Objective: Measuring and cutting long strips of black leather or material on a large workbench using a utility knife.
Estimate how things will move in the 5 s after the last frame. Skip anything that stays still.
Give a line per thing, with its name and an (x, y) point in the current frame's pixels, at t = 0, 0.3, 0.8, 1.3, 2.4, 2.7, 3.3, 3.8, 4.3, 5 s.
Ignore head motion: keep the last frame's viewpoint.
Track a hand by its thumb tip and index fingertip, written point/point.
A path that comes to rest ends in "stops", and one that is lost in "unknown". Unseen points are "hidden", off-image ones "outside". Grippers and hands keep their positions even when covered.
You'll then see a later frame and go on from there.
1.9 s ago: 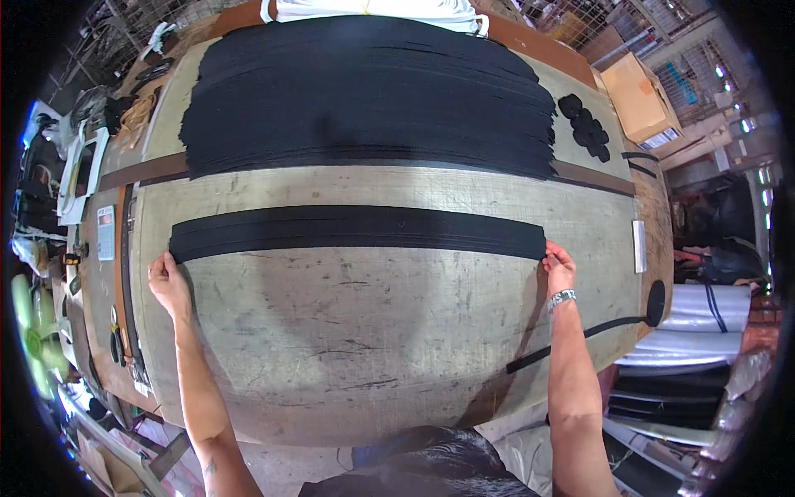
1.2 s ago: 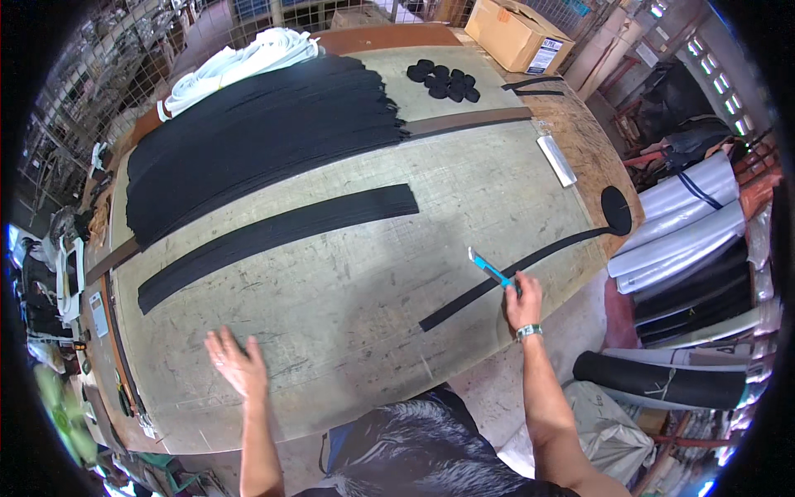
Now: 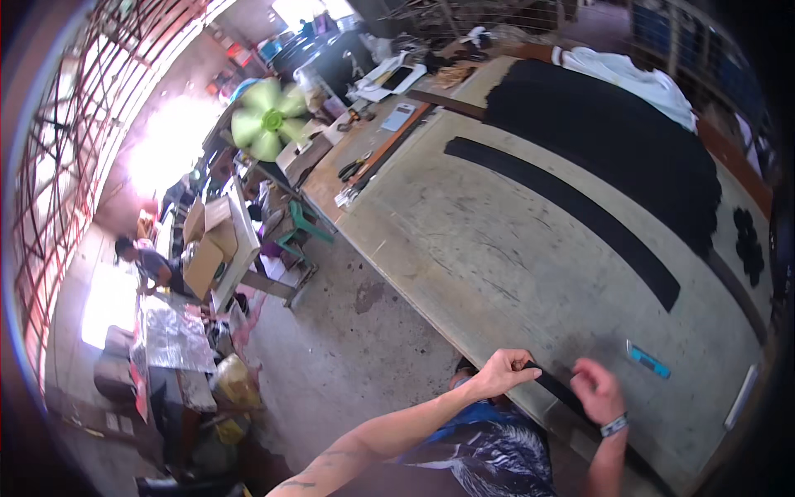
long black strip running from a coil: (584, 410) (543, 364) (453, 292) (450, 293) (495, 348) (508, 364) (509, 365) (509, 361) (528, 386) (545, 398)
left hand: (538, 372)/(527, 374) (468, 301)/(466, 302) (366, 220)/(356, 220) (366, 226)/(359, 220) (353, 219)/(347, 212) (349, 217)/(343, 212) (347, 216)/(342, 210) (345, 215)/(342, 207) (522, 362)/(523, 358) (546, 392)/(545, 387)
right hand: (580, 380)/(585, 367) (543, 373)/(549, 370) (504, 348)/(511, 348) (498, 345)/(509, 344) (556, 408)/(565, 410) (560, 413)/(570, 419) (558, 410)/(569, 417) (561, 412)/(572, 417) (558, 407)/(568, 411) (644, 452)/(652, 444)

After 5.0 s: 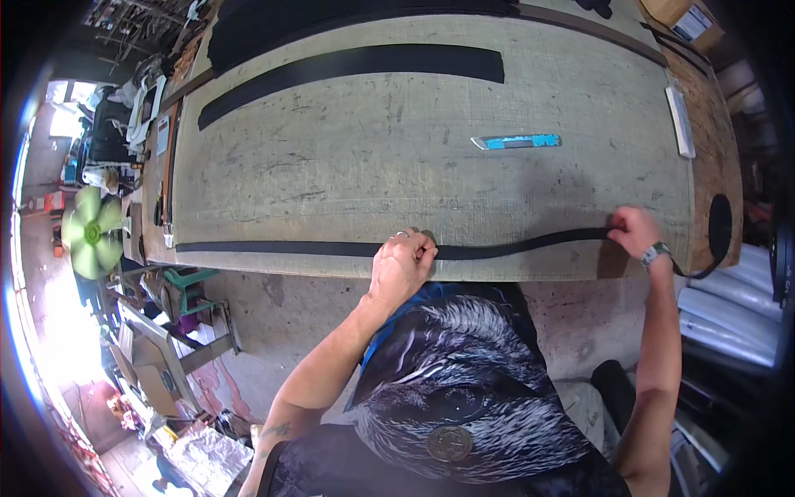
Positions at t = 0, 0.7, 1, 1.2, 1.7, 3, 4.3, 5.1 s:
blue utility knife: (518, 142) (525, 152) (531, 218) (519, 211) (470, 304) (451, 298) (496, 303) (556, 188)
long black strip running from a coil: (453, 252) (449, 246) (456, 246) (459, 245) (462, 240) (460, 239) (584, 205) (584, 205)
left hand: (432, 251)/(427, 248) (434, 247)/(429, 244) (437, 249)/(433, 245) (439, 248)/(435, 244) (438, 245)/(433, 242) (439, 244)/(434, 241) (429, 242)/(456, 241) (405, 245)/(401, 233)
right hand: (606, 231)/(608, 219) (551, 168)/(557, 167) (556, 207)/(562, 201) (528, 196)/(534, 198) (475, 276)/(477, 259) (452, 274)/(457, 259) (490, 276)/(489, 271) (434, 251)/(439, 245)

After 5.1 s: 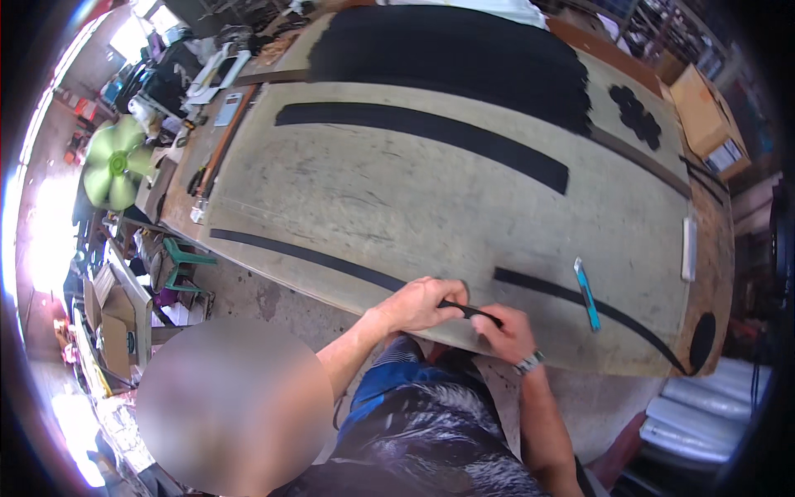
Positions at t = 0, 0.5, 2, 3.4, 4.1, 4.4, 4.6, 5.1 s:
blue utility knife: (588, 296) (588, 296) (593, 289) (575, 266) stops
long black strip running from a coil: (602, 307) (602, 307) (602, 307) (431, 300) (337, 264) (331, 264) (331, 263) (348, 278)
cut black strip: (360, 272) (432, 219) (439, 144) hidden hidden hidden hidden hidden
left hand: (459, 311)/(458, 300) (301, 204)/(298, 203) (344, 191)/(334, 169) (339, 275)/(334, 278) (240, 235)/(222, 231) (235, 233)/(219, 227) stops
right hand: (477, 323)/(480, 319) (606, 263)/(608, 268) (600, 317)/(606, 305) (439, 311)/(445, 301) (418, 300)/(422, 302) (416, 299)/(420, 299) (417, 296)/(421, 296) (394, 299)/(403, 297)

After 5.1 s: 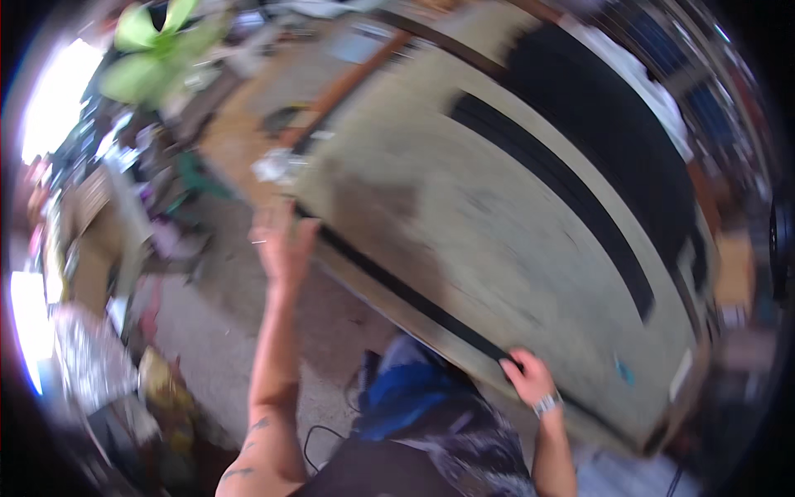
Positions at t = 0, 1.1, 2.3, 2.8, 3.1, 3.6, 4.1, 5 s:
blue utility knife: (624, 370) (624, 370) (624, 370) (615, 364) (616, 374) (624, 390) (557, 434) (551, 431)
long black strip running from a coil: (460, 329) (523, 377) (518, 374) (555, 402) (555, 399) (557, 399) (552, 393) (553, 393)
left hand: (312, 224)/(288, 201) (279, 198)/(258, 178) (551, 400)/(555, 396) (544, 396)/(549, 392) stops
right hand: (502, 364)/(505, 361) (553, 404)/(561, 408) (552, 398)/(558, 398) (622, 373)/(630, 366) (610, 394)/(614, 392) (628, 382)/(622, 383) (559, 421)/(557, 413) (550, 421)/(553, 412)

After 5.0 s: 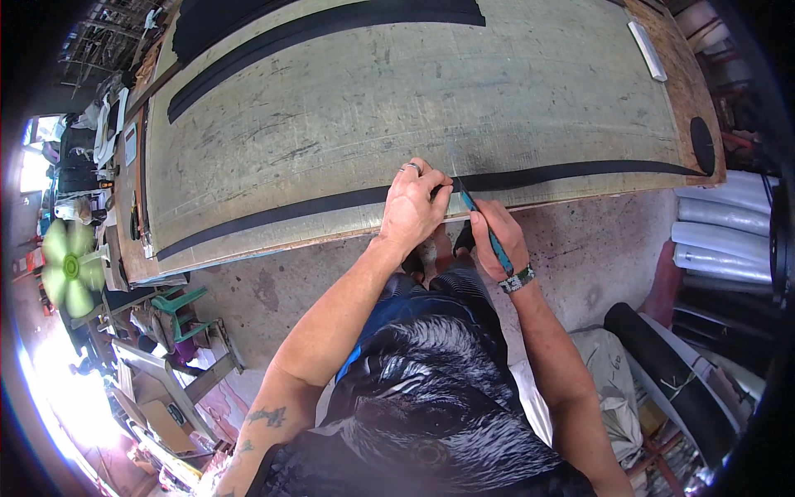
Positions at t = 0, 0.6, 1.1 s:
left hand: (446, 190)/(444, 183) (449, 188)/(460, 179) (454, 188)/(468, 177)

